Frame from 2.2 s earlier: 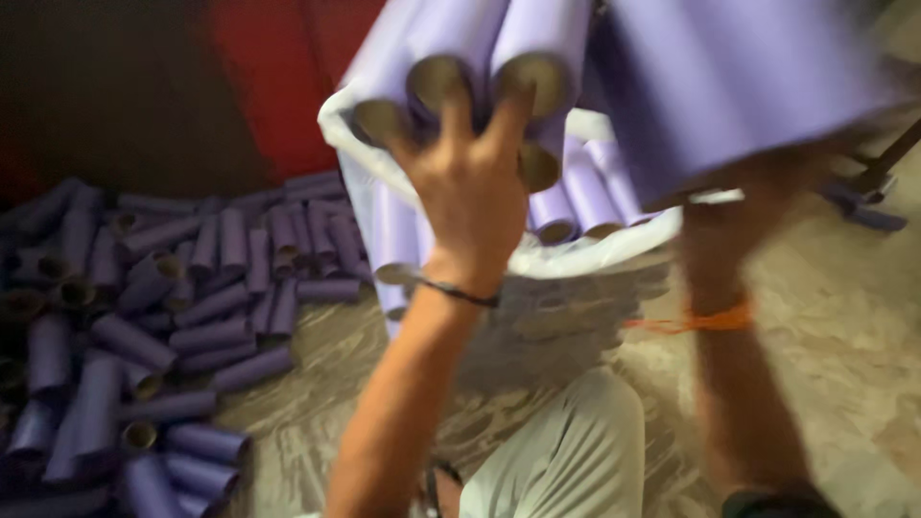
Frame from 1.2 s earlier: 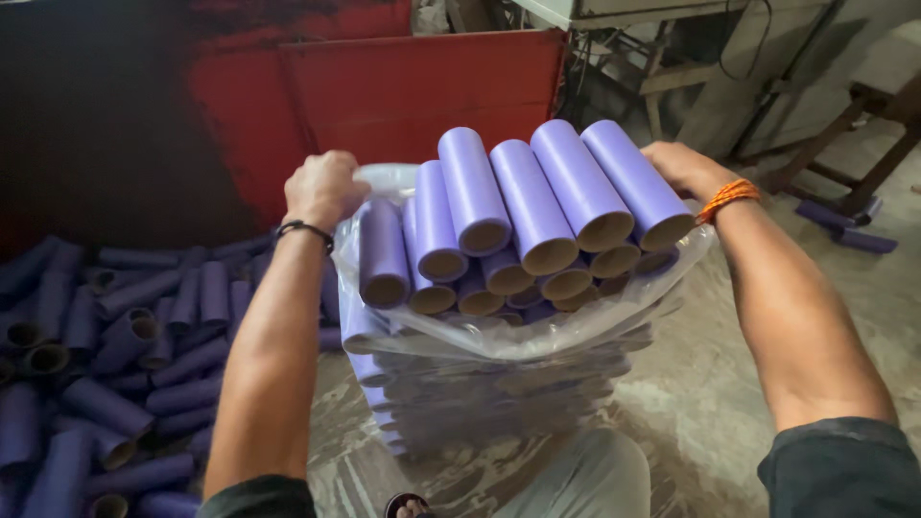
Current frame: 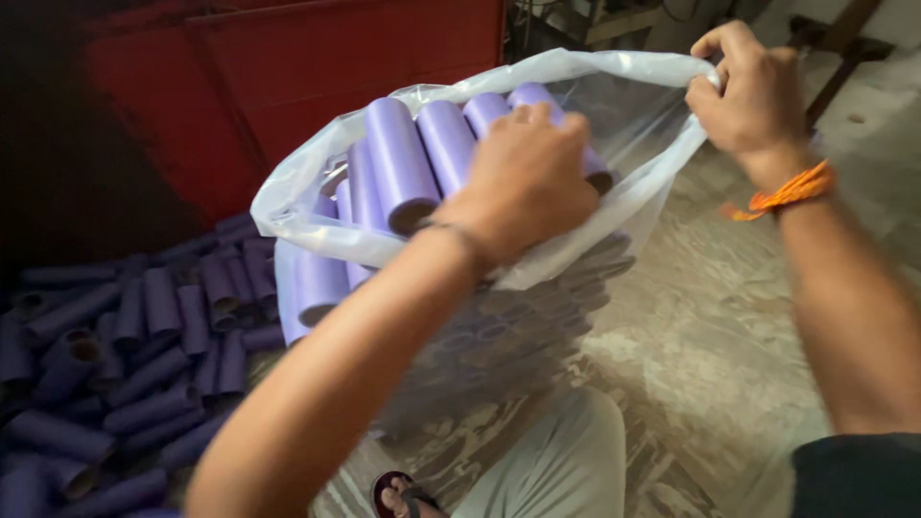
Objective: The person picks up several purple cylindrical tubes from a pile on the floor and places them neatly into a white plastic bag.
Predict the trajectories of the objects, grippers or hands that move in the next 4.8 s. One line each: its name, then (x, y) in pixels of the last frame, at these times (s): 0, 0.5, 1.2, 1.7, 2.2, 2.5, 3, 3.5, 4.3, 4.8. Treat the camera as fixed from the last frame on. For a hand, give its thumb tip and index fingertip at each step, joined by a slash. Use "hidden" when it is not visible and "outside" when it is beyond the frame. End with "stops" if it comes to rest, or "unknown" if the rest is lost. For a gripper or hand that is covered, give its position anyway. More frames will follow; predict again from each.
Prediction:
translucent white plastic bag: (468, 245) (455, 254) (449, 271) (423, 293) (462, 326) stops
left hand: (576, 183)/(563, 138) (671, 170)/(654, 180) (220, 190)/(222, 201) (179, 167)/(195, 161) outside outside outside outside outside outside
right hand: (692, 82)/(705, 53) (695, 124)/(698, 86) (483, 226)/(471, 170) (267, 292)/(208, 221) (169, 394)/(103, 361) outside outside outside outside outside

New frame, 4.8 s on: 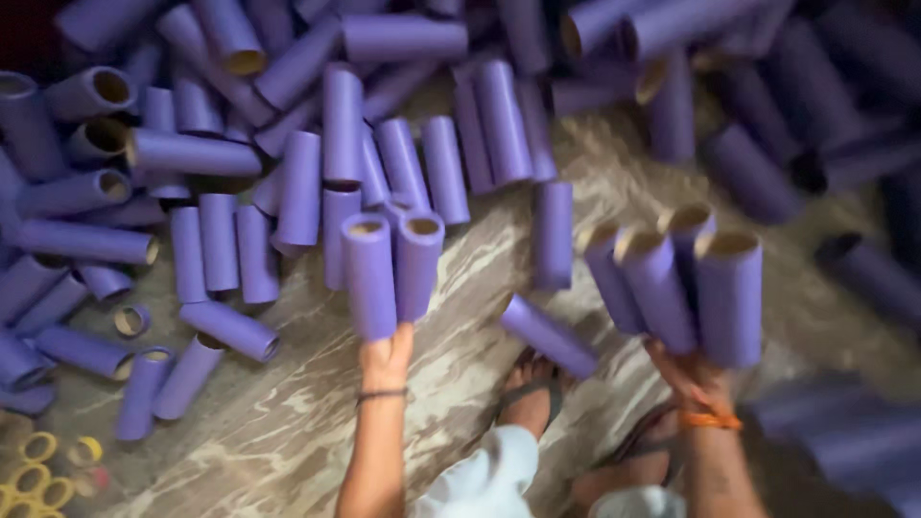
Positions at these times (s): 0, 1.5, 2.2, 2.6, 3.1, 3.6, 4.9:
translucent white plastic bag: (842, 446) (842, 446) (842, 446) (842, 446) (842, 446) (842, 446) outside
bunch of purple tubes: (389, 270) (441, 258) outside hidden hidden hidden hidden
bunch of purple tubes: (676, 285) (621, 251) hidden hidden hidden hidden hidden
left hand: (387, 301)/(380, 286) (403, 293)/(403, 277) outside unknown
right hand: (693, 305)/(676, 288) (643, 276)/(652, 256) outside unknown

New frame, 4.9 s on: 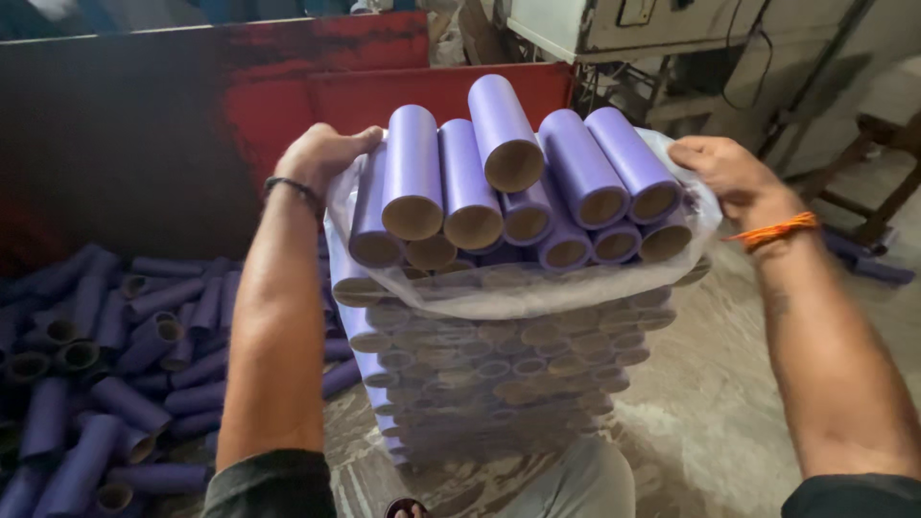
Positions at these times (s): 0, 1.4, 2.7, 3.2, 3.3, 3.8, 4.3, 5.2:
translucent white plastic bag: (511, 309) (514, 294) (500, 269) (512, 279) (510, 247) (321, 477) stops
left hand: (376, 135)/(355, 153) (366, 165)/(374, 154) (327, 86)/(327, 77) (367, 105)/(333, 91) unknown
right hand: (665, 145)/(654, 155) (710, 145)/(690, 151) (645, 116)/(661, 115) (689, 116)/(691, 116) (718, 97)/(728, 92) (423, 383)/(413, 369) outside outside

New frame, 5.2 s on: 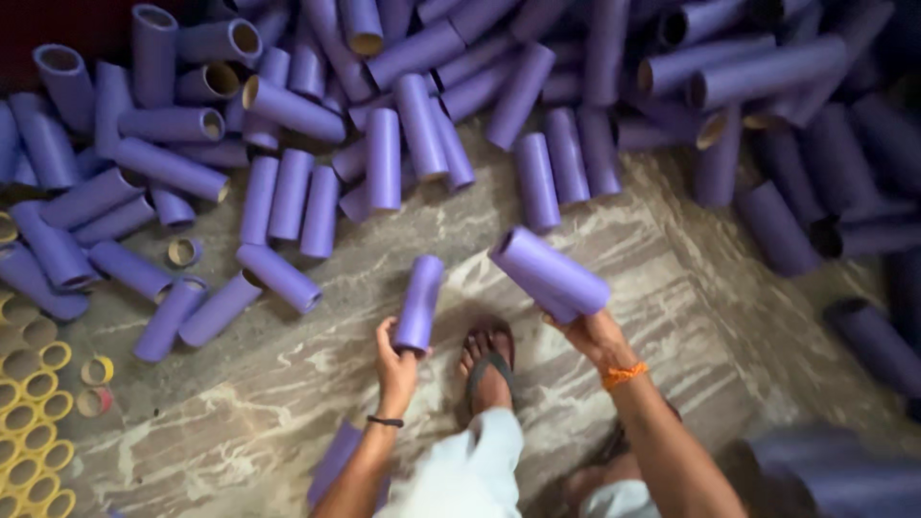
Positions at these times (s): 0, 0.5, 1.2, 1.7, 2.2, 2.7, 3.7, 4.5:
bunch of purple tubes: (417, 305) (390, 138) (443, 124) (439, 148) (495, 91) (508, 221) (648, 222) (618, 357)
bunch of purple tubes: (551, 273) (587, 210) (637, 214) (749, 18) (818, 137) outside outside (836, 191)
left hand: (410, 345)/(404, 328) (378, 185)/(368, 175) (432, 168)/(441, 159) (441, 195)/(438, 182) (475, 134)/(477, 122) (487, 237)/(482, 213) (615, 244)/(628, 228) (539, 396)/(559, 359)
right hand: (572, 277)/(561, 261) (604, 233)/(589, 223) (657, 251)/(658, 237) (726, 123)/(771, 82) (806, 188)/(867, 174) outside outside (833, 237)/(821, 228)

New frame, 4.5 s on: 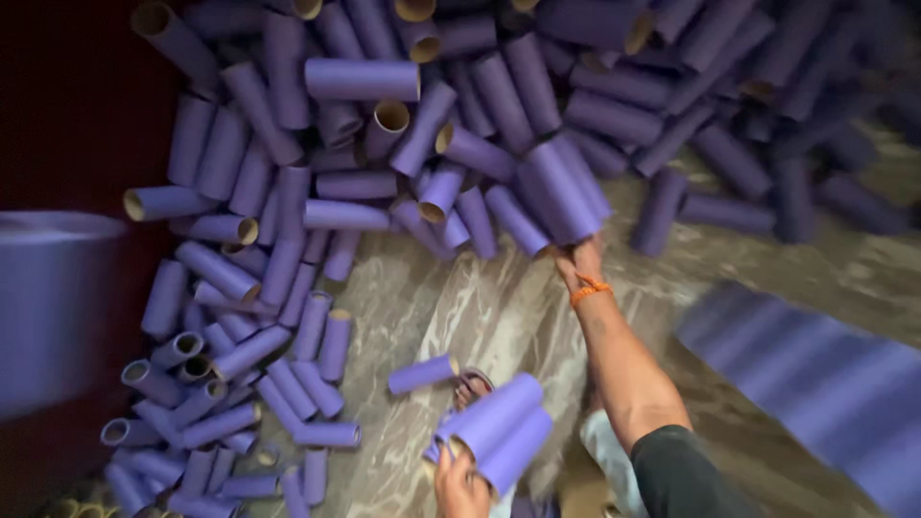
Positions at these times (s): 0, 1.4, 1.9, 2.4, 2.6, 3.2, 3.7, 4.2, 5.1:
translucent white plastic bag: (820, 403) (820, 403) (840, 390) (796, 360) (799, 357) (792, 377) (837, 414) (831, 388) (866, 455)
bunch of purple tubes: (492, 432) outside outside stops
bunch of purple tubes: (561, 191) outside outside outside outside outside outside outside outside
left hand: (475, 479)/(474, 445) outside outside outside outside outside outside outside outside
right hand: (575, 230)/(571, 220) outside outside outside outside outside outside outside outside

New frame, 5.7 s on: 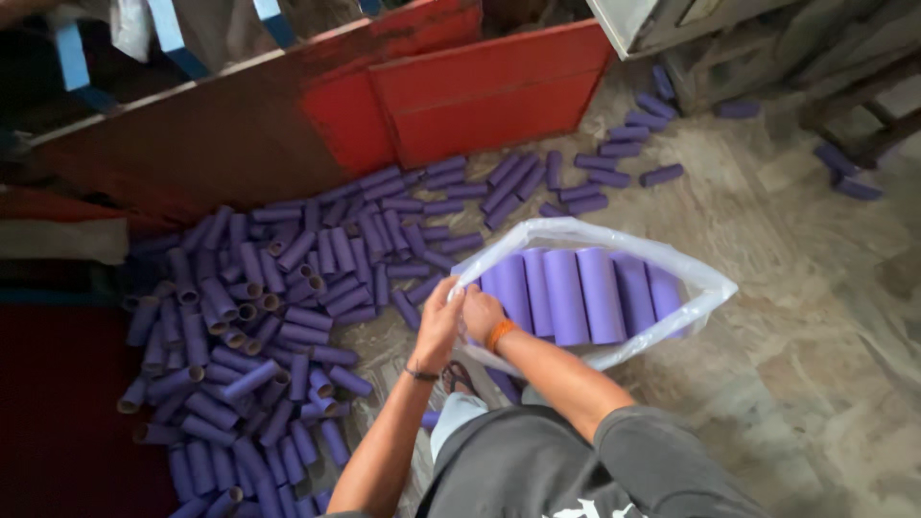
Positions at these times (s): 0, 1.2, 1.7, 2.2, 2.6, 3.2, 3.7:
translucent white plastic bag: (583, 299) (603, 285) (603, 285) (603, 285) (603, 285) hidden hidden
bunch of purple tubes: hidden hidden hidden hidden (237, 355) (260, 369) (258, 349)
bunch of purple tubes: hidden hidden hidden hidden (225, 329) (239, 306) (310, 305)
left hand: (459, 287)/(465, 277) (433, 339)/(425, 314) (339, 451)/(347, 452) (257, 385)/(244, 387) (244, 373)/(230, 366) (270, 388)/(269, 387) (272, 357)/(272, 348)
right hand: (460, 309)/(461, 297) (510, 339)/(509, 315) (385, 386)/(380, 366) (274, 348)/(250, 332) (252, 351)/(231, 350) (263, 317)/(252, 317) (310, 301)/(313, 310)

